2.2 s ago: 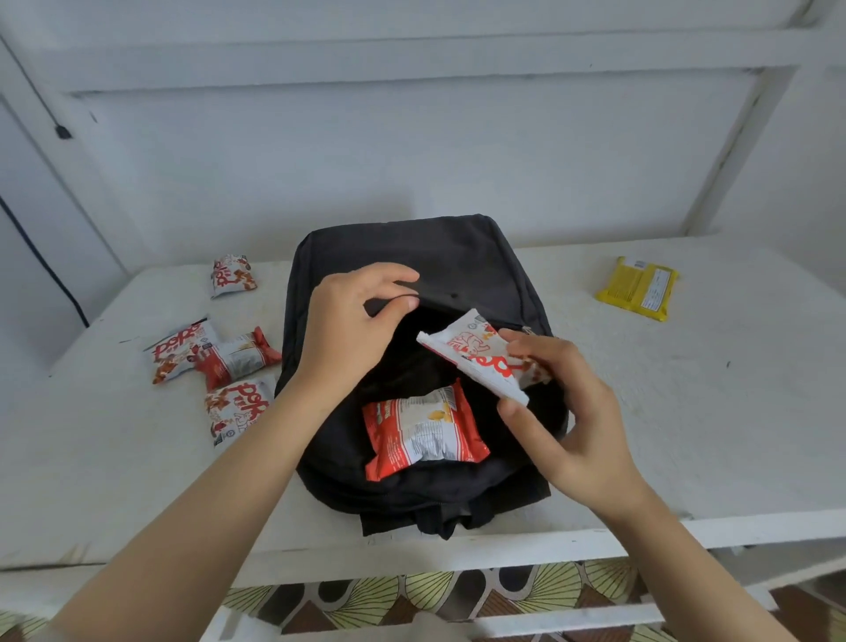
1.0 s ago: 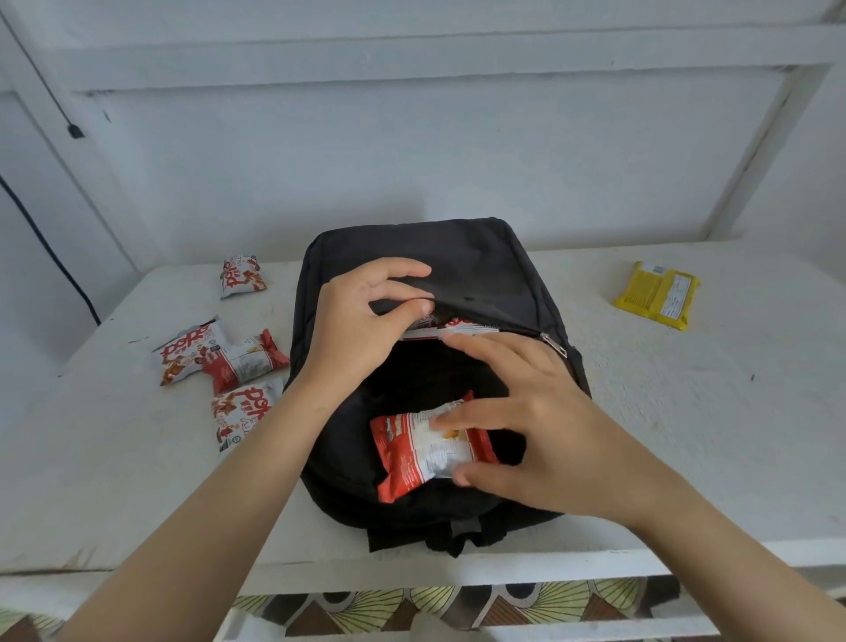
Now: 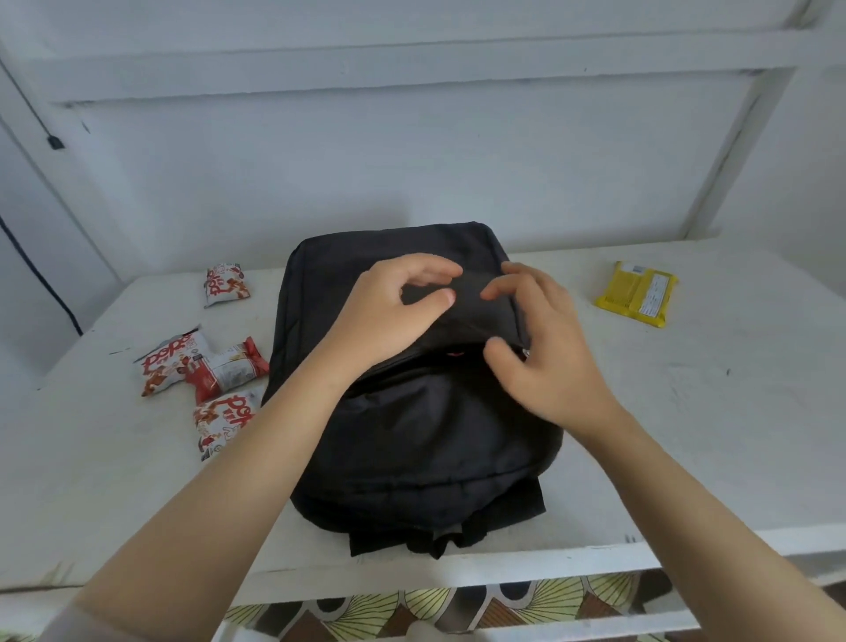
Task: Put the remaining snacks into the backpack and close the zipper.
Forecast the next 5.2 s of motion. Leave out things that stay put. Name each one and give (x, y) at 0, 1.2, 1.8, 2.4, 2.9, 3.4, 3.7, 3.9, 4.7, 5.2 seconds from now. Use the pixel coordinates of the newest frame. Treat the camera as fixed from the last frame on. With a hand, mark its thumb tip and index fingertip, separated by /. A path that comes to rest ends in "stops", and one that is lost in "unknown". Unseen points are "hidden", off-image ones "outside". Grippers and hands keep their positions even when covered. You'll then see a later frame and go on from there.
black backpack: (412, 381) (412, 381) (412, 381) (407, 369) (405, 383) (386, 395) (378, 390) stops
yellow snack packet: (636, 293) (635, 312) (513, 341) (417, 408) (373, 411) (345, 381) (342, 385) stops
white Popo snack packet: (225, 421) (225, 421) (225, 421) (225, 421) (225, 421) (225, 421) (225, 421) (225, 421) (196, 532) (367, 354)
red and silver snack packet: (229, 369) (229, 369) (229, 369) (229, 369) (229, 369) (229, 369) (229, 369) (229, 369) (231, 368) (276, 358)
left hand: (454, 288)/(470, 264) (533, 306)/(538, 292) (404, 382)/(409, 331) (354, 310)/(356, 284) (349, 350)/(352, 330) (325, 351)/(329, 341) (249, 372)/(260, 354) (149, 404)/(172, 380) (227, 379)/(208, 355) (264, 388)/(246, 348)
right hand: (494, 337)/(485, 293) (624, 324)/(660, 317) (533, 403)/(545, 345) (416, 469)/(442, 405) (383, 443)/(392, 373) (356, 376)/(369, 276) (282, 426)/(250, 362) (207, 458)/(213, 427) (229, 588)/(210, 577) (377, 386)/(387, 371)

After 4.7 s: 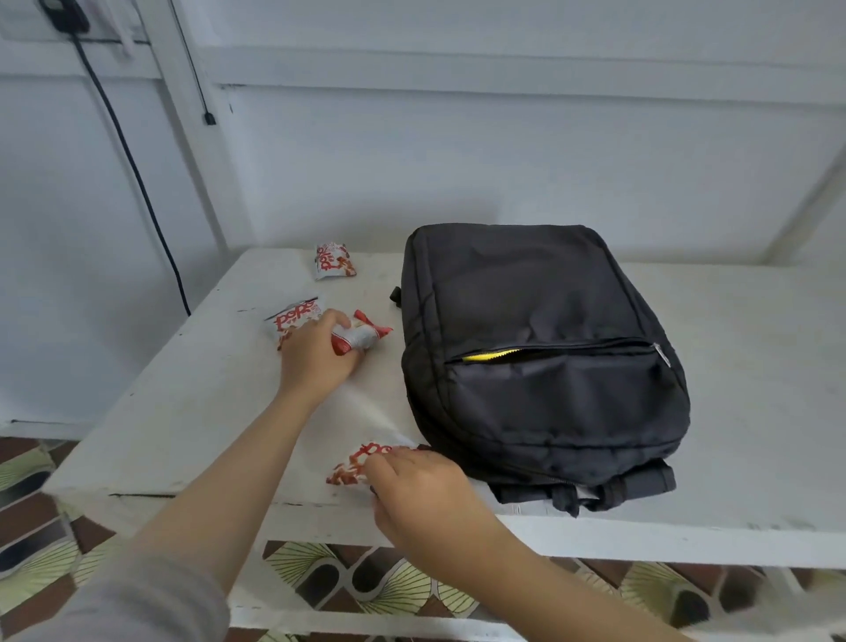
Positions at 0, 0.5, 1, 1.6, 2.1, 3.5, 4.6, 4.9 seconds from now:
black backpack: (539, 357) (539, 357) (539, 357) (545, 357) (549, 361) (539, 364) (503, 286) (503, 286)
white Popo snack packet: (364, 465) (589, 313) (630, 350) (623, 354) (558, 317) hidden (591, 345) (591, 345)
red and silver snack packet: (358, 334) (447, 320) (520, 393) (520, 371) (520, 371) (523, 326) hidden hidden
left hand: (363, 341)/(346, 319) (448, 342)/(440, 305) (533, 366)/(540, 355) (554, 260)/(549, 258) (554, 249)/(554, 244) (546, 270)/(553, 267) (296, 379)/(298, 362) (296, 342)/(294, 323)
right hand: (389, 517)/(384, 503) (612, 337)/(620, 326) (652, 381)/(655, 358) (646, 383)/(641, 368) (573, 328)/(576, 337) (541, 325)/(552, 311) (323, 314)/(327, 299) (334, 269)/(328, 242)

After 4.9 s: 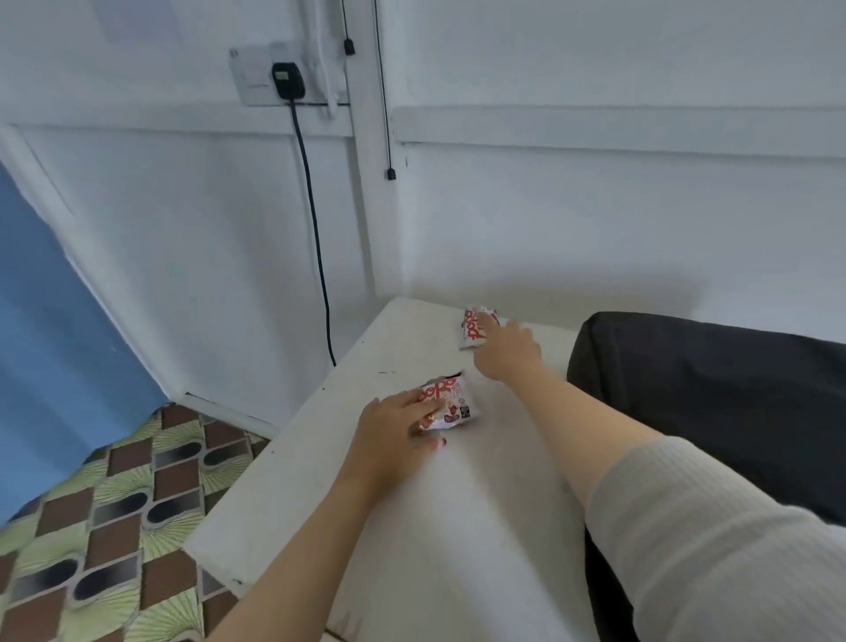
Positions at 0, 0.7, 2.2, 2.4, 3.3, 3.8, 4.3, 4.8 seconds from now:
black backpack: (720, 424) (720, 424) (720, 424) (786, 560) outside outside outside outside
white Popo snack packet: (444, 402) (405, 372) outside outside outside outside outside outside
white Popo snack packet: (477, 326) (460, 333) outside outside hidden hidden hidden hidden
left hand: (437, 435)/(435, 404) (384, 384)/(392, 365) (746, 531)/(750, 511) (752, 506)/(769, 514) (736, 545)/(756, 550) (814, 558)/(829, 525) outside outside
right hand: (486, 347)/(482, 313) (463, 336)/(483, 317) outside outside outside outside/(838, 380) outside outside

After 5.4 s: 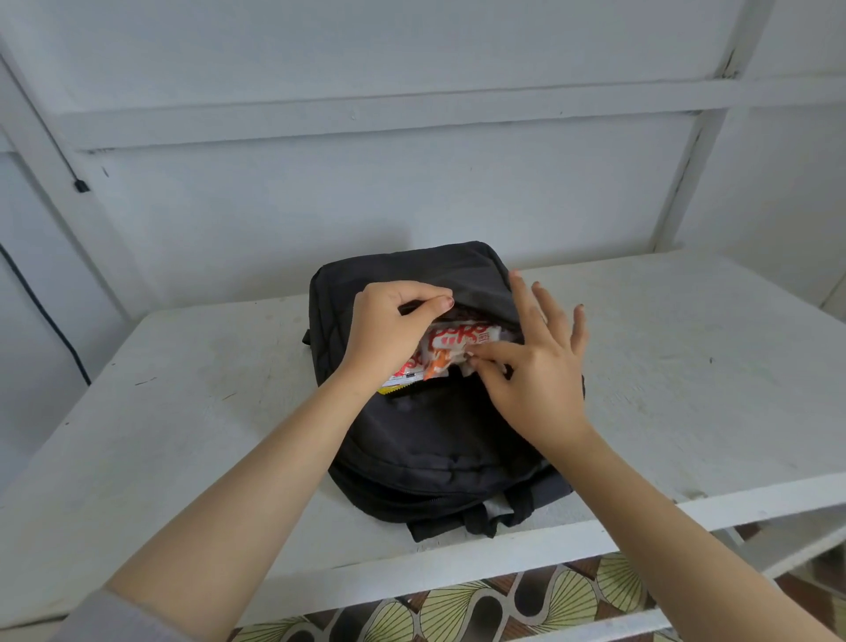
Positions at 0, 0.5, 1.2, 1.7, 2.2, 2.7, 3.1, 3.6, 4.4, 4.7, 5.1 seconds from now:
black backpack: (443, 387) (439, 386) (439, 386) (439, 386) (437, 377) (443, 376) (457, 374) (462, 376) (476, 366) (464, 369) (456, 377)
white Popo snack packet: (459, 344) (476, 346) (477, 350) (480, 354) (493, 355) (493, 355) (493, 355) (493, 355) hidden hidden hidden
left hand: (444, 294)/(451, 285) (463, 339)/(464, 300) (432, 355)/(445, 306) (440, 365)/(444, 319) (489, 367)/(492, 350) (522, 364)/(522, 370) (542, 356)/(535, 365) (542, 360)/(534, 379) (487, 369)/(482, 402) (470, 369)/(471, 395) (325, 412)/(340, 434)
right hand: (475, 353)/(474, 360) (464, 339)/(513, 289) (466, 355)/(496, 275) (460, 358)/(497, 278) (550, 361)/(550, 358) (551, 373)/(554, 380) (576, 380)/(540, 365) (559, 352)/(540, 332) (539, 350)/(526, 326) (493, 361)/(478, 349) (498, 352)/(486, 346)

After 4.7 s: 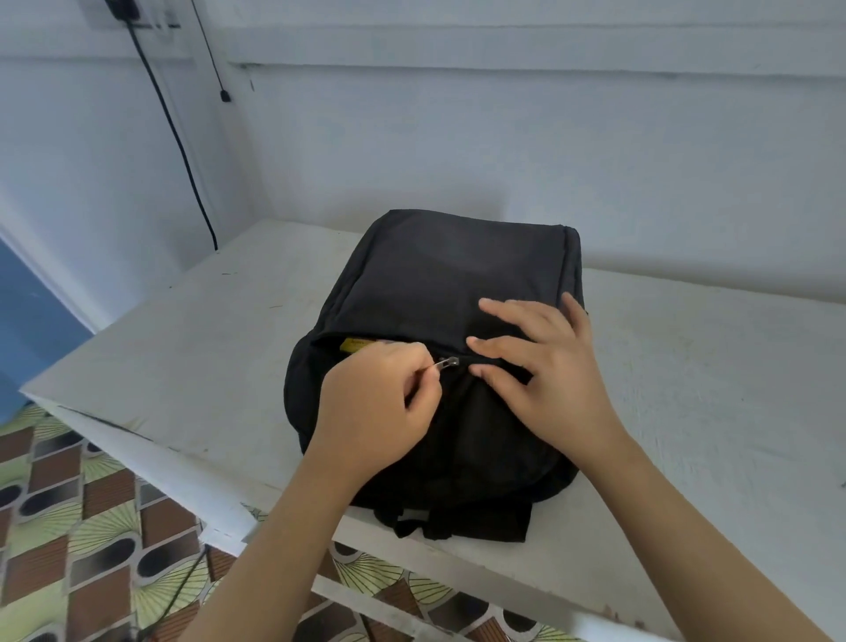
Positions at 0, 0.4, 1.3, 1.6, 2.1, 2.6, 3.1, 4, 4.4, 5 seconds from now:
black backpack: (443, 360) (441, 365) (442, 364) (442, 368) (433, 365) (420, 368) (417, 368) (408, 376) (402, 382) (393, 381)
left hand: (433, 361)/(423, 389) (291, 348)/(292, 374) (531, 390)/(553, 342) (530, 394)/(547, 348) (528, 398)/(542, 351) (521, 396)/(550, 344) (427, 582)/(405, 582) (448, 542)/(438, 557) (360, 540)/(348, 557) (286, 498)/(280, 519)
right hand: (474, 363)/(469, 345) (487, 356)/(483, 345) (610, 391)/(592, 361) (621, 400)/(609, 406) (602, 484)/(603, 516) (459, 560)/(465, 592) (485, 586)/(482, 553) (481, 517)/(487, 479) (448, 525)/(462, 480) (354, 507)/(373, 473)

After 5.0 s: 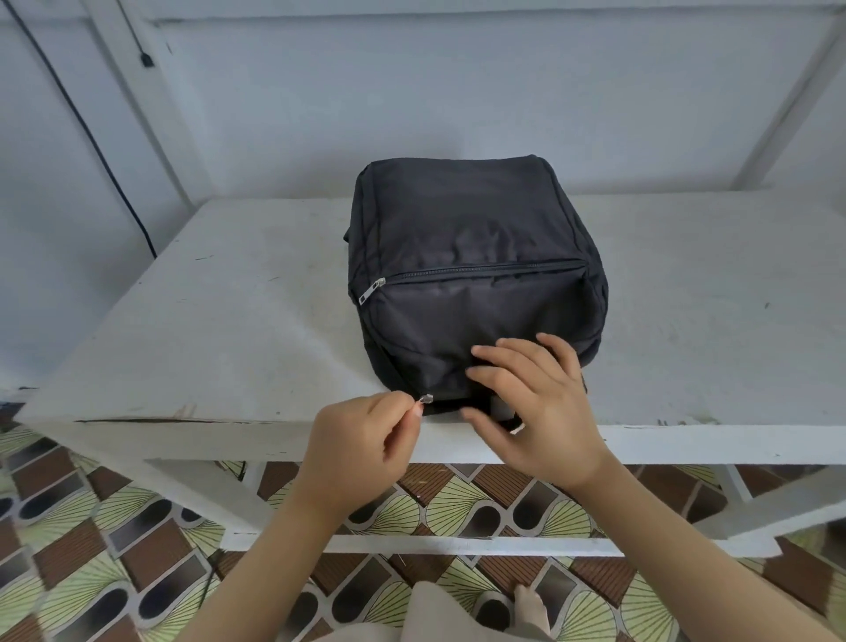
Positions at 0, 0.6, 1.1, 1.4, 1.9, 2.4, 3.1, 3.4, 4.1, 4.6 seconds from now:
black backpack: (473, 285) (472, 282) (471, 282) (470, 284) (460, 287) (473, 268) (509, 84) (492, 67) (474, 84) (465, 111)
left hand: (413, 401)/(403, 426) (338, 345)/(332, 361) (326, 282)/(322, 301) (326, 282)/(326, 285) (430, 419)/(465, 361) (435, 338)/(480, 334) (440, 1)/outside outside (433, 75)/outside (434, 72)/(370, 7)
right hand: (465, 397)/(469, 368) (449, 387)/(448, 388) (449, 389)/(450, 390) (450, 394)/(449, 388) (503, 411)/(505, 342) (560, 369)/(550, 311) outside outside (547, 26)/outside (527, 54)/(579, 30)

